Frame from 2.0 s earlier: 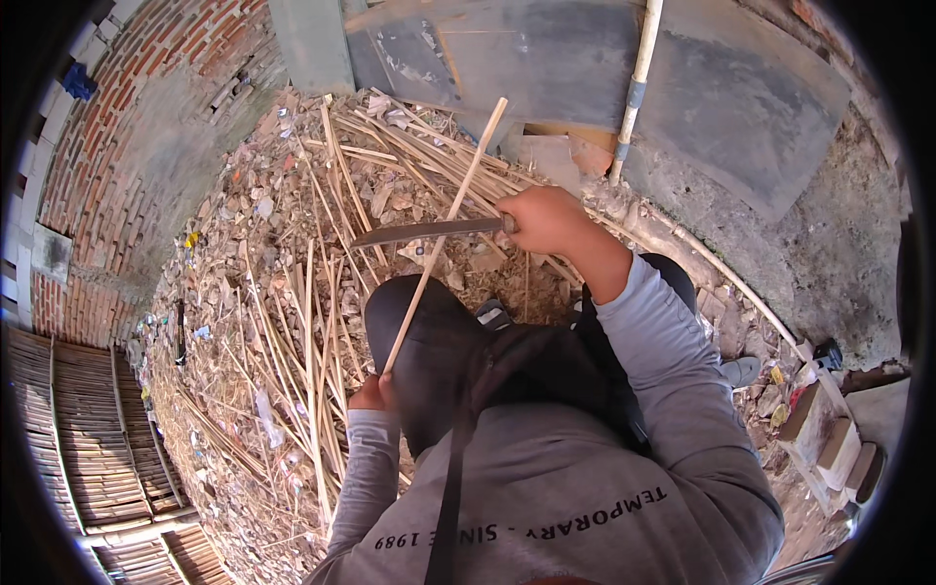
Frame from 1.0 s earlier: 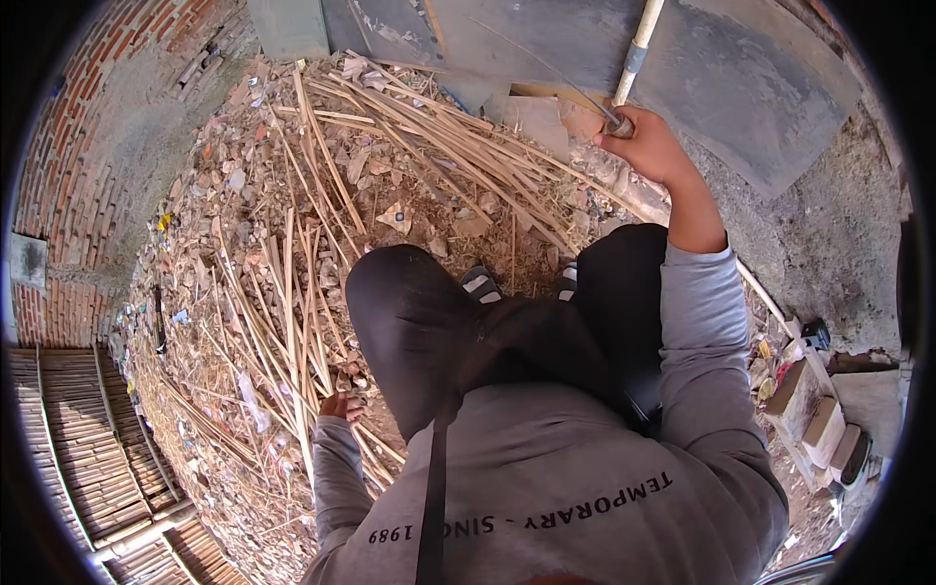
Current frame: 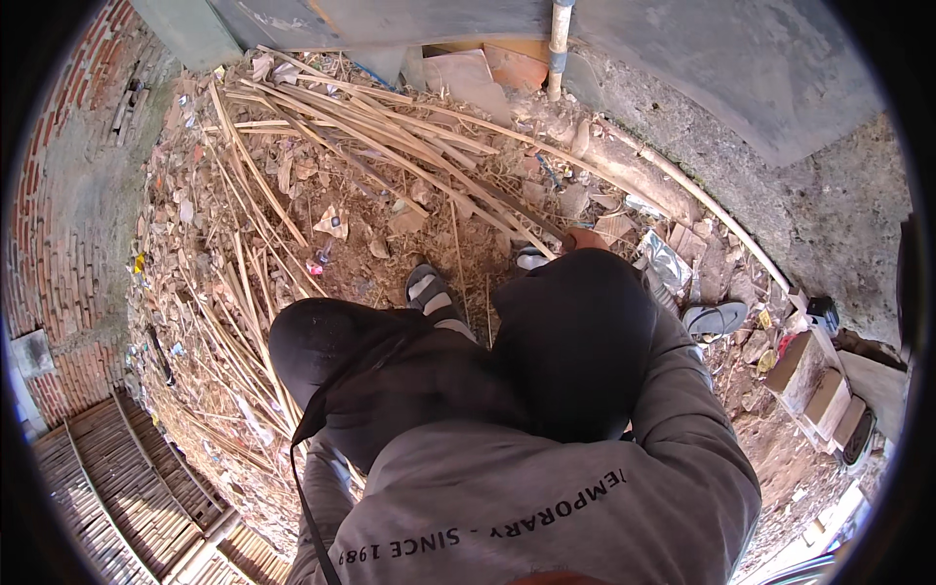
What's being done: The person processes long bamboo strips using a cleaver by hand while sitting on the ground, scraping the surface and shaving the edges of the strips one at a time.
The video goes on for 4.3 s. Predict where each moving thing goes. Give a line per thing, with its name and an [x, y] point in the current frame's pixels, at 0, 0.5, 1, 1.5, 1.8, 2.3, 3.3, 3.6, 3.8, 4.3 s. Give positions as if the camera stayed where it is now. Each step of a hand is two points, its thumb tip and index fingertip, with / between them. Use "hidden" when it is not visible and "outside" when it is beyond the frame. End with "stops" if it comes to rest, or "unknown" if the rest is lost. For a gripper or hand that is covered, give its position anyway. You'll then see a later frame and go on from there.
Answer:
long metal cleaver: [526, 214] [586, 177] [643, 171] [639, 207] [649, 284] [297, 254] [308, 277] [360, 93] [337, 90] [360, 80]
long bamboo strip: [548, 149] [497, 123] [415, 162] [324, 419] [318, 490] [309, 352] [340, 264] [323, 267] [319, 277] [322, 280]
left hand: [322, 430]/[326, 433] [323, 425]/[326, 428] [314, 385]/[318, 384] [282, 360]/[231, 332] [310, 406]/[288, 390] [322, 417]/[328, 414] [324, 415]/[323, 418] [308, 427]/[312, 430] [309, 434]/[312, 439] [306, 437]/[310, 440]
right hand: [564, 246]/[567, 237] [625, 212]/[625, 205] [674, 231]/[681, 225] [721, 286]/[729, 271] [748, 373]/[768, 363] [444, 317]/[454, 276] [402, 255]/[399, 235] [431, 152]/[448, 123] [421, 160]/[441, 125] [434, 143]/[457, 118]

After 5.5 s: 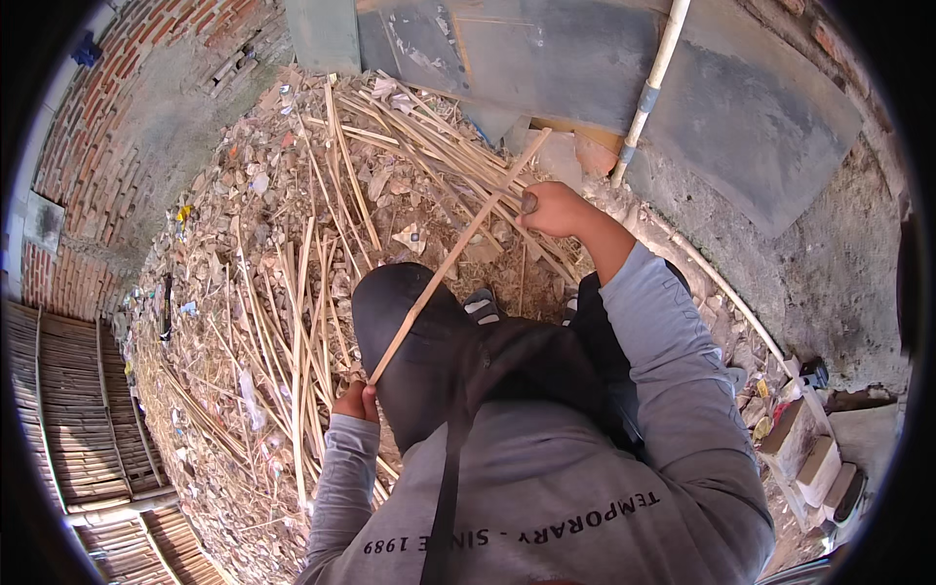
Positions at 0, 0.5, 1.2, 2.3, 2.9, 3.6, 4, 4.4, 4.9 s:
long metal cleaver: [471, 177] [484, 158] [445, 233] [435, 210] [448, 201] [460, 165] [418, 246] [429, 226] [425, 210]
left hand: [368, 384]/[367, 393] [367, 385]/[365, 394] [373, 381]/[364, 383] [382, 369]/[381, 384] [381, 366]/[381, 382] [377, 365]/[383, 375] [375, 380]/[373, 386] stops
right hand: [521, 229]/[526, 215] [525, 205]/[534, 191] [516, 249]/[523, 227] [502, 241]/[505, 224] [512, 238]/[510, 222] [511, 214]/[516, 201] [494, 254]/[495, 233] [499, 249]/[504, 235] [495, 238]/[492, 219]

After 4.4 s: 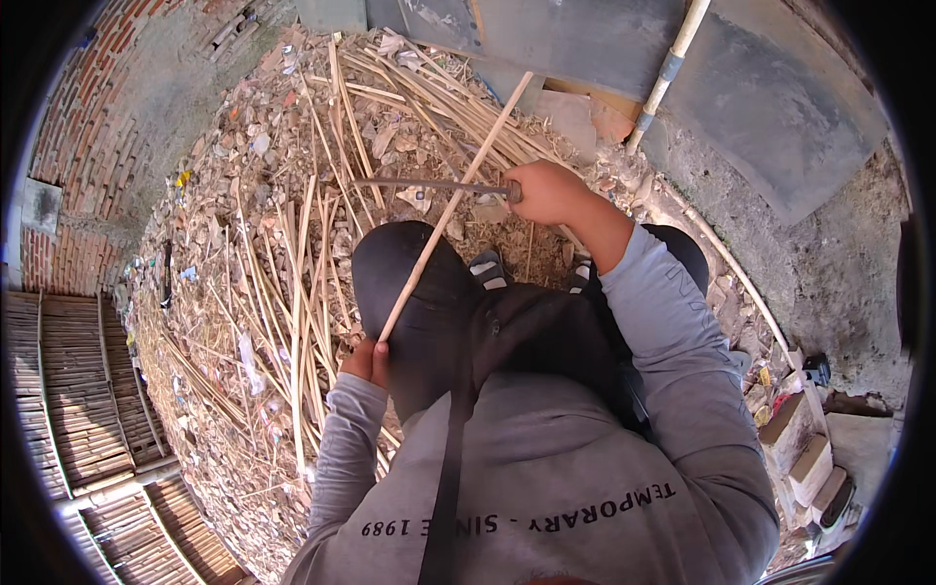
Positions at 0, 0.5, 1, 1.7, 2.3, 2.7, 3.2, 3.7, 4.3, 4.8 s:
long metal cleaver: [436, 184] [432, 168] [427, 164] [429, 201] [424, 213] [419, 224] [432, 186] [433, 180] [416, 206] [413, 219]
right hand: [510, 211]/[515, 197] [505, 200]/[502, 180] [499, 203]/[499, 182] [509, 213]/[508, 194] [507, 225]/[504, 204] [504, 225]/[504, 209] [508, 216]/[508, 201] [508, 210]/[508, 195] [507, 218]/[501, 204] [501, 221]/[498, 207]

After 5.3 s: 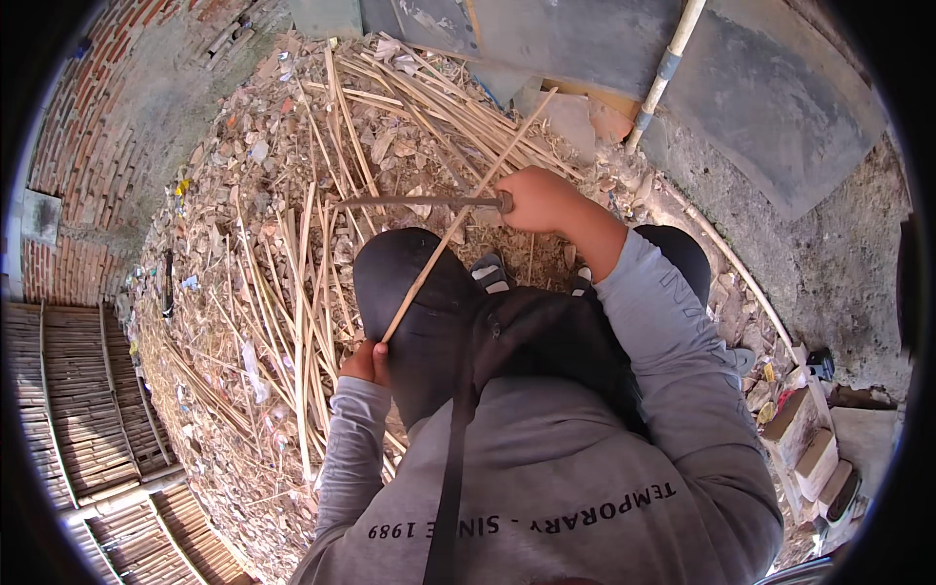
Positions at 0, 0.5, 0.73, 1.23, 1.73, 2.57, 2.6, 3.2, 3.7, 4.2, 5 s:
long metal cleaver: [421, 202] [440, 165] [429, 178] [427, 181] [438, 168] [452, 155] [451, 154] [431, 177] stops
right hand: [506, 218]/[509, 206] [511, 206]/[512, 192] [505, 210]/[514, 197] [506, 212]/[507, 195] [513, 205]/[515, 190] [519, 194]/[522, 180] [519, 195]/[521, 181] [510, 203]/[511, 192] [514, 201]/[515, 192] stops

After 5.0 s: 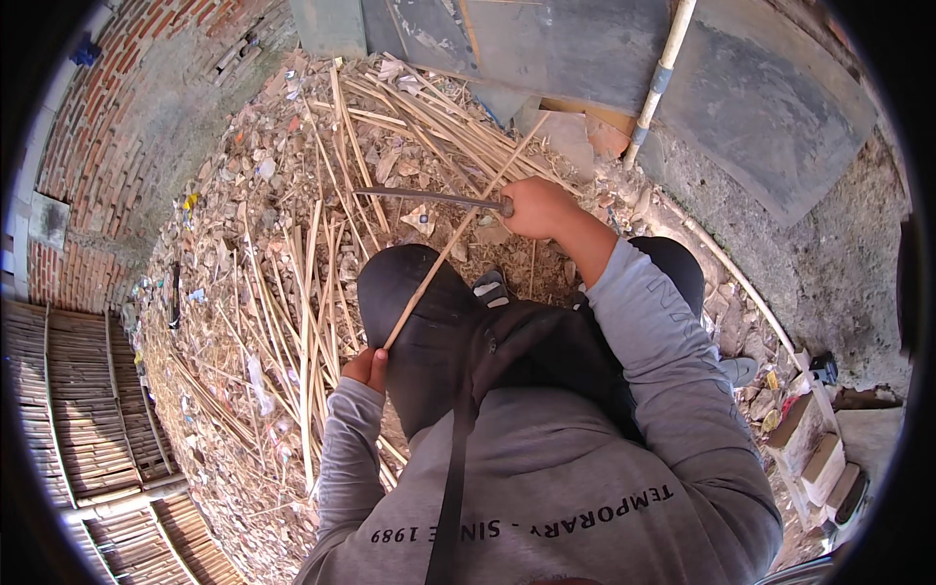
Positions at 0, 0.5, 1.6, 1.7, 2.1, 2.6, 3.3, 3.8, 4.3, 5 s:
long metal cleaver: [433, 196] [437, 189] [463, 161] [442, 182] [455, 151] [456, 158] [425, 204] [428, 205] [427, 202] [436, 194]
right hand: [517, 220]/[511, 208] [515, 217]/[510, 203] [525, 204]/[522, 186] [517, 215]/[514, 197] [520, 197]/[523, 183] [514, 203]/[521, 189] [506, 225]/[510, 208] [504, 227]/[511, 212] [503, 228]/[508, 213] [510, 224]/[513, 206]

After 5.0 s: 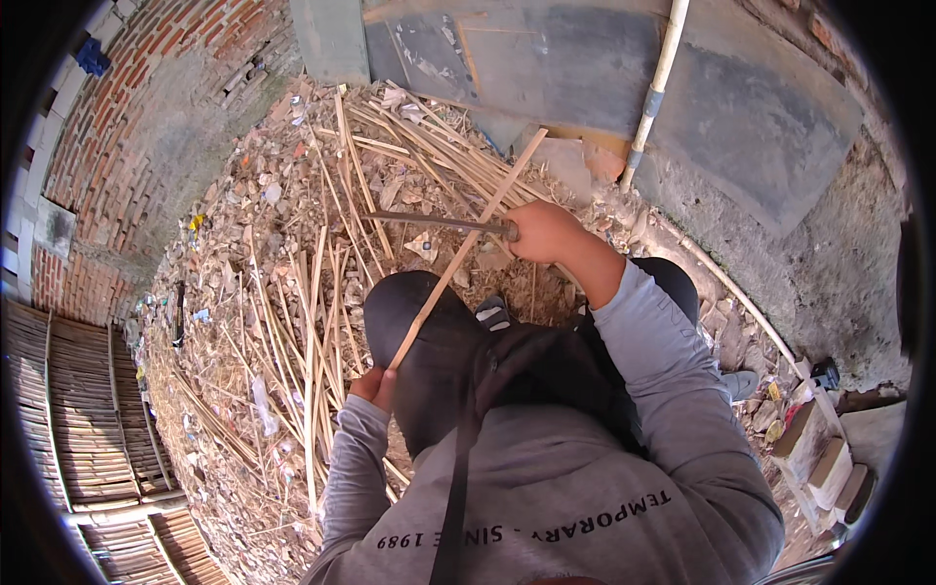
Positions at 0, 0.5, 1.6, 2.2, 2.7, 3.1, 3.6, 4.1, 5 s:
long metal cleaver: [440, 221] [447, 209] [441, 223] [439, 229] [447, 211] [447, 209] [448, 208] [448, 207] [437, 258]

